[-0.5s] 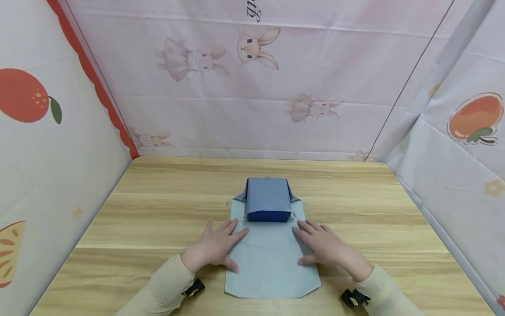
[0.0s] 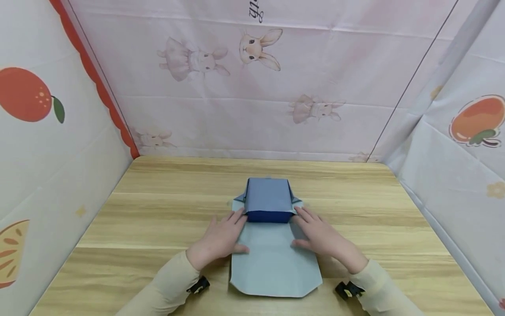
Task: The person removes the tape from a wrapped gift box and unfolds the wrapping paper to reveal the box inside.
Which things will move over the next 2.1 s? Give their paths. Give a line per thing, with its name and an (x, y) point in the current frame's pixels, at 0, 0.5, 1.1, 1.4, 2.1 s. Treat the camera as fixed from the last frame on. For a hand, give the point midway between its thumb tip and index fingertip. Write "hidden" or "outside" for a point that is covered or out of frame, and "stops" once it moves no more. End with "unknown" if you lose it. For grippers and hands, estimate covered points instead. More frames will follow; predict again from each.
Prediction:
left hand: (245, 232) (244, 199) (243, 166) (242, 169) (247, 178)
right hand: (288, 229) (287, 198) (286, 164) (288, 169) (278, 178)

